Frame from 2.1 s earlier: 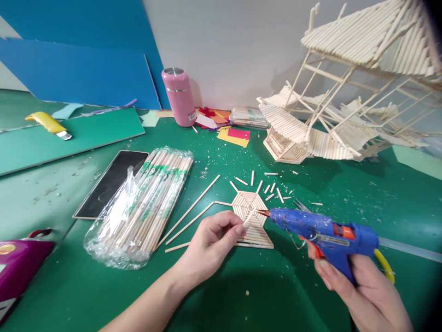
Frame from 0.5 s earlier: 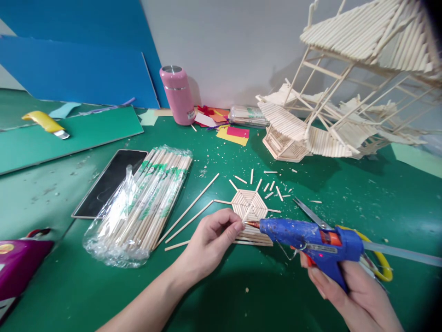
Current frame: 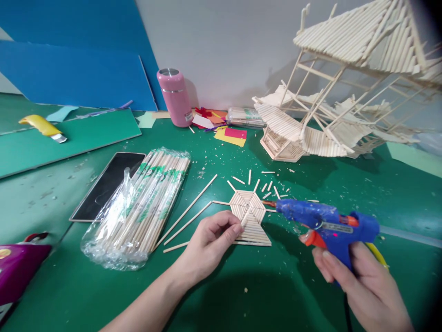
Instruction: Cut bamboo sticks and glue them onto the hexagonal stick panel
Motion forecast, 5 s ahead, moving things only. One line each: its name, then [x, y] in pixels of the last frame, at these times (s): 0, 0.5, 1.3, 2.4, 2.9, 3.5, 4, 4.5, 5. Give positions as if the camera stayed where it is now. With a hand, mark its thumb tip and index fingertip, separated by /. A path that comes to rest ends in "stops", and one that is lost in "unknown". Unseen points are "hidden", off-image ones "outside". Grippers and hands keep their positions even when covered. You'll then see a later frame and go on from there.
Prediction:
blue hot glue gun: [331, 226] [356, 208] [359, 213] stops
cut bamboo stick: [246, 218] [248, 223] [246, 241] [276, 228] [280, 232] [241, 239] [250, 242] [247, 240] [244, 240]
left hand: [246, 226]/[242, 241] [245, 232]/[246, 245] [233, 246]/[241, 253] [275, 234]/[277, 235] [276, 239]/[277, 247] [233, 242]/[233, 256] [237, 240]/[235, 253] [236, 238]/[234, 249] [234, 232]/[232, 244]
right hand: [326, 256]/[316, 243] [363, 220]/[367, 218] [328, 215]/[327, 229] [296, 234]/[298, 254] [306, 227]/[304, 243] [319, 212]/[326, 192] [272, 243]/[262, 237] [263, 246]/[251, 243] [257, 246]/[245, 241]

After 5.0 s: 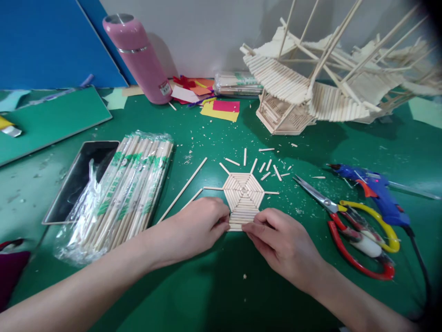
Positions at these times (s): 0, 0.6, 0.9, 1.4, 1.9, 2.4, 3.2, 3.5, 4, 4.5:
left hand: [227, 222]/[226, 234] [225, 230]/[229, 232] [223, 234]/[230, 233] [220, 233]/[227, 224] [223, 230]/[223, 226] [235, 246]/[237, 250] [235, 236]/[239, 234] [235, 237]/[240, 229] [233, 239]/[241, 230] [223, 238]/[233, 233]
right hand: [254, 234]/[241, 229] [254, 232]/[241, 230] [254, 232]/[242, 230] [256, 235]/[243, 231] [266, 228]/[260, 216] [256, 232]/[246, 226] [249, 228]/[249, 233] [253, 226]/[257, 234] [272, 224]/[261, 213] [247, 234]/[235, 230]

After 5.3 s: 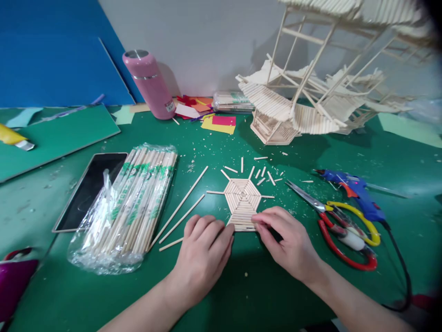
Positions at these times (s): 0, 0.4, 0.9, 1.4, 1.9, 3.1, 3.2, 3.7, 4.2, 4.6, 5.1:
short thin bamboo sliver: [278, 179] [278, 179] [278, 179] [278, 179] [278, 179] [278, 179] [278, 190] [278, 201] [277, 218] [276, 238] [269, 234]
left hand: [229, 237]/[236, 227] [238, 239]/[242, 229] [238, 237]/[241, 231] [237, 236]/[242, 231] [236, 239]/[238, 236] [235, 236]/[242, 231] [234, 236]/[242, 232] [235, 239]/[241, 235] [234, 238]/[245, 229] [253, 253]/[258, 248] [265, 238]/[265, 249]
right hand: [260, 229]/[250, 221] [253, 233]/[247, 233] [263, 218]/[266, 223] [301, 218]/[290, 207] [254, 237]/[249, 237] [279, 177]/[282, 181] [281, 182]/[284, 186] [279, 183]/[278, 189] [280, 187]/[275, 186] [281, 237]/[276, 236] [276, 235]/[278, 241]

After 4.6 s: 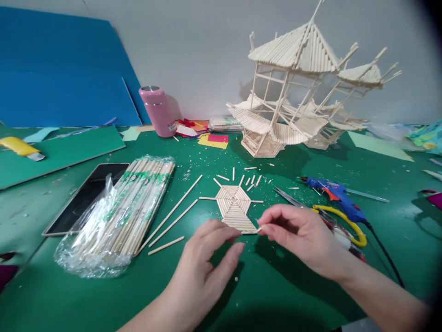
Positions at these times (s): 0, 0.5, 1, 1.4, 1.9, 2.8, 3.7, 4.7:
short thin bamboo sliver: [260, 229] [257, 225] [250, 230] [254, 245] [256, 246] [255, 243] [257, 254] [258, 250]
left hand: [239, 243]/[245, 240] [251, 230]/[251, 242] [253, 233]/[256, 241] [257, 246]/[255, 255] [259, 250]/[260, 261] [251, 242]/[251, 262] [254, 260]/[255, 279] [249, 251]/[251, 268]
right hand: [263, 225]/[260, 226] [261, 229]/[263, 234] [257, 245]/[253, 244] [270, 239]/[268, 232] [262, 258]/[259, 256] [263, 256]/[260, 249] [259, 265]/[252, 241] [261, 250]/[261, 265]

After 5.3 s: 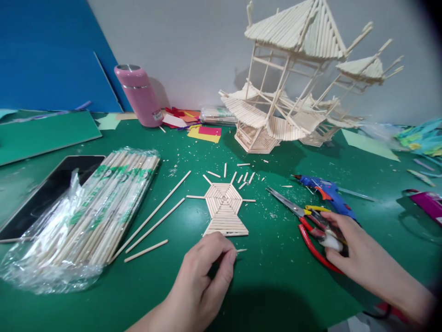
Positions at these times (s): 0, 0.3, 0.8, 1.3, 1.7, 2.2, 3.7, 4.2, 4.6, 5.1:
blue hot glue gun: [327, 192] [327, 192] [327, 192] [326, 192] [331, 193] [295, 234] [282, 233] [283, 233] [288, 234] [297, 233]
short thin bamboo sliver: [240, 250] [232, 239] [219, 230] hidden hidden hidden hidden hidden hidden hidden
scissors with red and yellow handles: [315, 224] [318, 227] [298, 215] [286, 210] stops
left hand: [232, 253]/[236, 268] [223, 244]/[228, 257] [214, 232]/[219, 240] [206, 222]/[210, 233] [210, 221]/[214, 233] [207, 219]/[211, 231] [213, 222]/[216, 234] stops
right hand: [328, 242]/[321, 218] [328, 243]/[322, 221] [306, 235]/[307, 214] [331, 203]/[336, 203] [334, 209]/[329, 214] [304, 265]/[306, 270] [292, 259]/[279, 242] [292, 259]/[278, 242] [299, 262]/[284, 245] [309, 262]/[295, 249]

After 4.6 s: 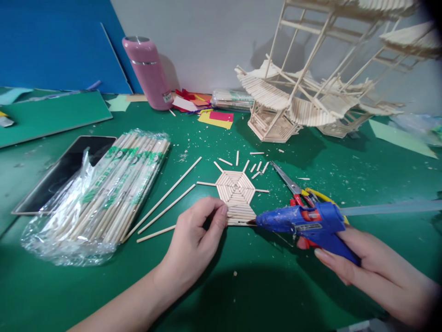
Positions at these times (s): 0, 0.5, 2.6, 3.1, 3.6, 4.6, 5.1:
blue hot glue gun: [313, 227] [322, 227] [312, 226] [311, 225] [310, 224] [310, 224] [301, 227]
short thin bamboo sliver: hidden hidden [224, 227] [223, 226] [223, 226] [215, 202] [238, 221]
left hand: [227, 210]/[229, 223] [226, 209]/[228, 222] [213, 233]/[221, 228] [213, 231]/[223, 228] [212, 230]/[224, 229] [210, 210]/[217, 213] [230, 225]/[239, 227]
right hand: [319, 258]/[299, 238] [329, 259]/[312, 244] [319, 258]/[300, 236] unknown

